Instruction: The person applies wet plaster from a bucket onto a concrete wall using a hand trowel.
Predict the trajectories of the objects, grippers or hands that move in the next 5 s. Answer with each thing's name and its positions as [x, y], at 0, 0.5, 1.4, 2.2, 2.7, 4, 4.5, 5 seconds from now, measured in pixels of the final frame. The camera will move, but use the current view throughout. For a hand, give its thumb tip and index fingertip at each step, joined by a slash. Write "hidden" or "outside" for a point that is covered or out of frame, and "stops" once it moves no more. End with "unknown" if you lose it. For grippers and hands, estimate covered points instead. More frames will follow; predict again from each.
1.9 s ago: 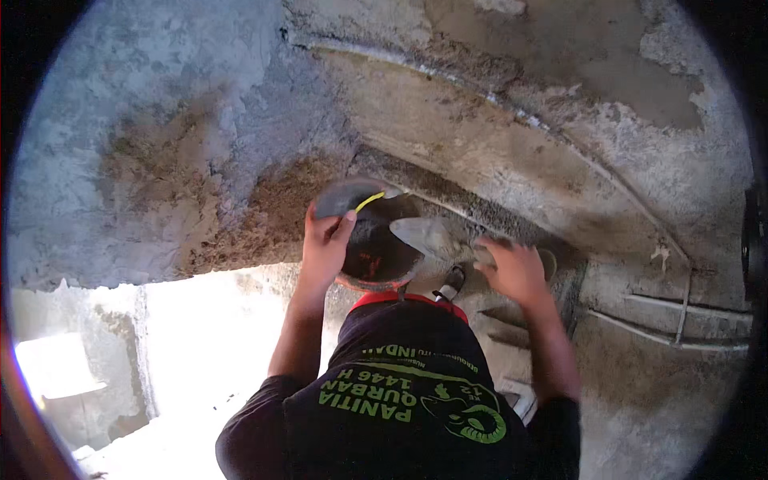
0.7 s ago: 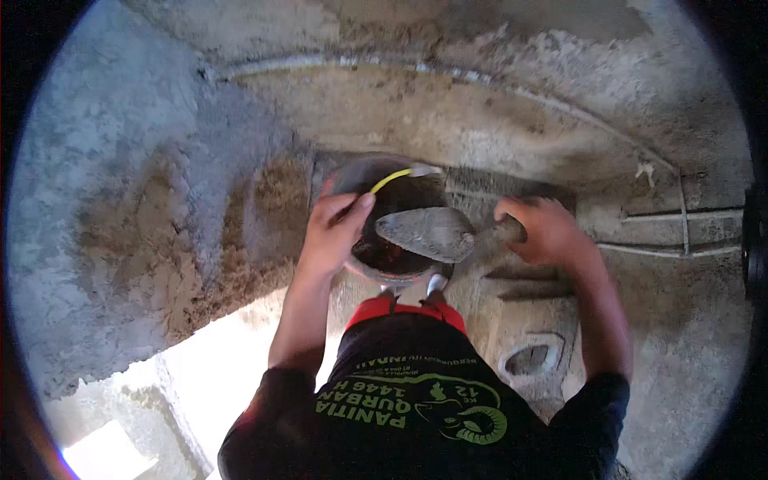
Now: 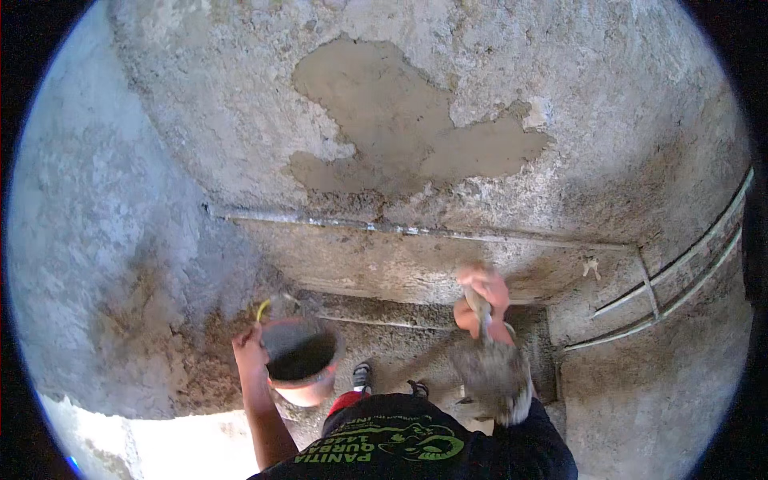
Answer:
orange plaster bucket with yellow handle: [300, 358] [284, 338] [283, 343] [278, 330] [301, 338] [326, 372] [353, 355] [374, 354]
pointed metal hand trowel: [490, 366] [408, 294] [411, 154] [406, 210] [445, 160] [471, 368] [492, 387] [483, 410]
left hand: [254, 321]/[257, 337] [247, 324]/[248, 341] [241, 328]/[243, 343] [250, 307]/[247, 321] [266, 317]/[264, 332] [284, 349]/[290, 363] [302, 336]/[306, 355] [332, 322]/[337, 341]
right hand: [463, 282]/[464, 271] [415, 320]/[419, 321] [354, 179]/[373, 178] [413, 261]/[425, 244] [461, 204]/[475, 193] [471, 392]/[472, 387] [484, 406]/[492, 398] [471, 430]/[476, 429]

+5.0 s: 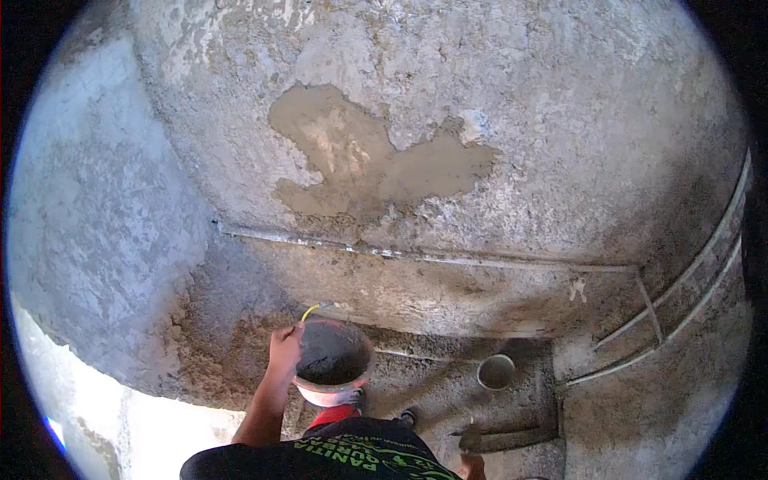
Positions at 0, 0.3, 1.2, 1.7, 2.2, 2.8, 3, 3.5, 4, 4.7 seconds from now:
orange plaster bucket with yellow handle: [331, 360] [329, 359] [261, 391] [262, 390] [301, 379] [305, 390] [304, 396] [288, 361] [282, 353] [288, 352]
pointed metal hand trowel: [470, 442] [475, 420] [430, 433] [284, 385] [301, 391] [321, 398] [310, 404] [308, 376] [328, 357] [356, 405]
left hand: [296, 325]/[298, 343] [298, 321]/[298, 340] [245, 363]/[247, 373] [242, 366]/[240, 378] [284, 343]/[277, 356] [317, 338]/[305, 348] [312, 339]/[300, 349] [277, 335]/[267, 350] [267, 310]/[259, 329] [269, 315]/[265, 333]
right hand: [456, 462]/[462, 461] [466, 444]/[472, 445] [416, 453]/[431, 455] [311, 408]/[317, 399] [336, 388]/[339, 381] [340, 404]/[345, 398] [333, 408]/[335, 404] [343, 405]/[342, 386] [371, 385]/[376, 363] [406, 373]/[421, 358]

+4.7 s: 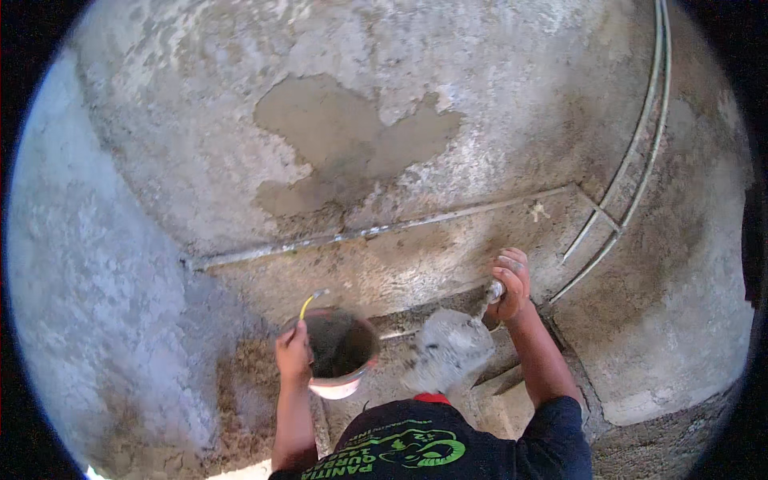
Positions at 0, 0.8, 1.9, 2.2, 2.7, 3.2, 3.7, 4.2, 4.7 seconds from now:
orange plaster bucket with yellow handle: [336, 350] [336, 375] [360, 359] [357, 359] [328, 332] [356, 334] [353, 332] [344, 335] [395, 309]
pointed metal hand trowel: [456, 342] [549, 291] [464, 204] [452, 162] [427, 175] [453, 197] [452, 151] [453, 258] [412, 299]
left hand: [300, 323]/[303, 343] [289, 356]/[296, 368] [315, 360]/[325, 375] [303, 359]/[315, 375] [290, 330]/[293, 344] [313, 324]/[318, 337] [310, 324]/[317, 340] [302, 325]/[307, 341] [358, 295]/[362, 314]
right hand: [482, 291]/[493, 269] [530, 236]/[530, 223] [458, 227]/[460, 226] [441, 198]/[450, 191] [433, 219]/[443, 202] [458, 236]/[467, 223] [449, 185]/[458, 179] [453, 284]/[457, 281] [450, 310]/[443, 304]

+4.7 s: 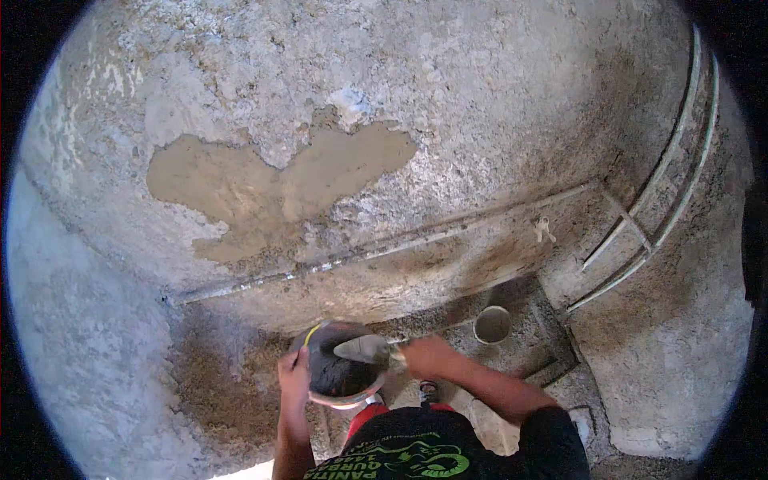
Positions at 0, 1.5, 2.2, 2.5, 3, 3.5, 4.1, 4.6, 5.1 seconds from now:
orange plaster bucket with yellow handle: [342, 364] [274, 379] [270, 413] [279, 412] [284, 406] [294, 403] [279, 409] [283, 413] [289, 412]
pointed metal hand trowel: [366, 349] [330, 354] [422, 447] [402, 288] [470, 351] [347, 153] [391, 202] [348, 150] [365, 248]
left hand: [302, 349]/[305, 369] [231, 368]/[237, 387] [233, 399]/[239, 415] [239, 404]/[246, 417] [247, 395]/[253, 412] [250, 398]/[258, 414] [238, 406]/[245, 421] [240, 408]/[248, 421] [246, 403]/[253, 418]
right hand: [408, 365]/[405, 354] [409, 355]/[389, 337] [388, 367]/[398, 344] [396, 328]/[404, 320] [462, 366]/[464, 364] [363, 219]/[374, 200] [383, 253]/[396, 246] [365, 209]/[380, 195] [390, 290]/[403, 272]

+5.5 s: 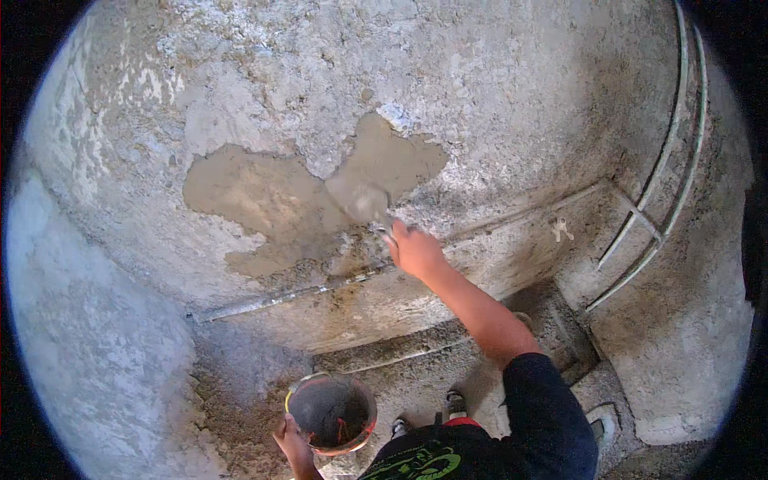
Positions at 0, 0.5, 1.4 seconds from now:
orange plaster bucket with yellow handle: [331, 414] [344, 424] [333, 420]
pointed metal hand trowel: [362, 200] [380, 184] [490, 378]
right hand: [392, 244]/[402, 229] [409, 226]/[421, 215] [478, 398]/[489, 393]

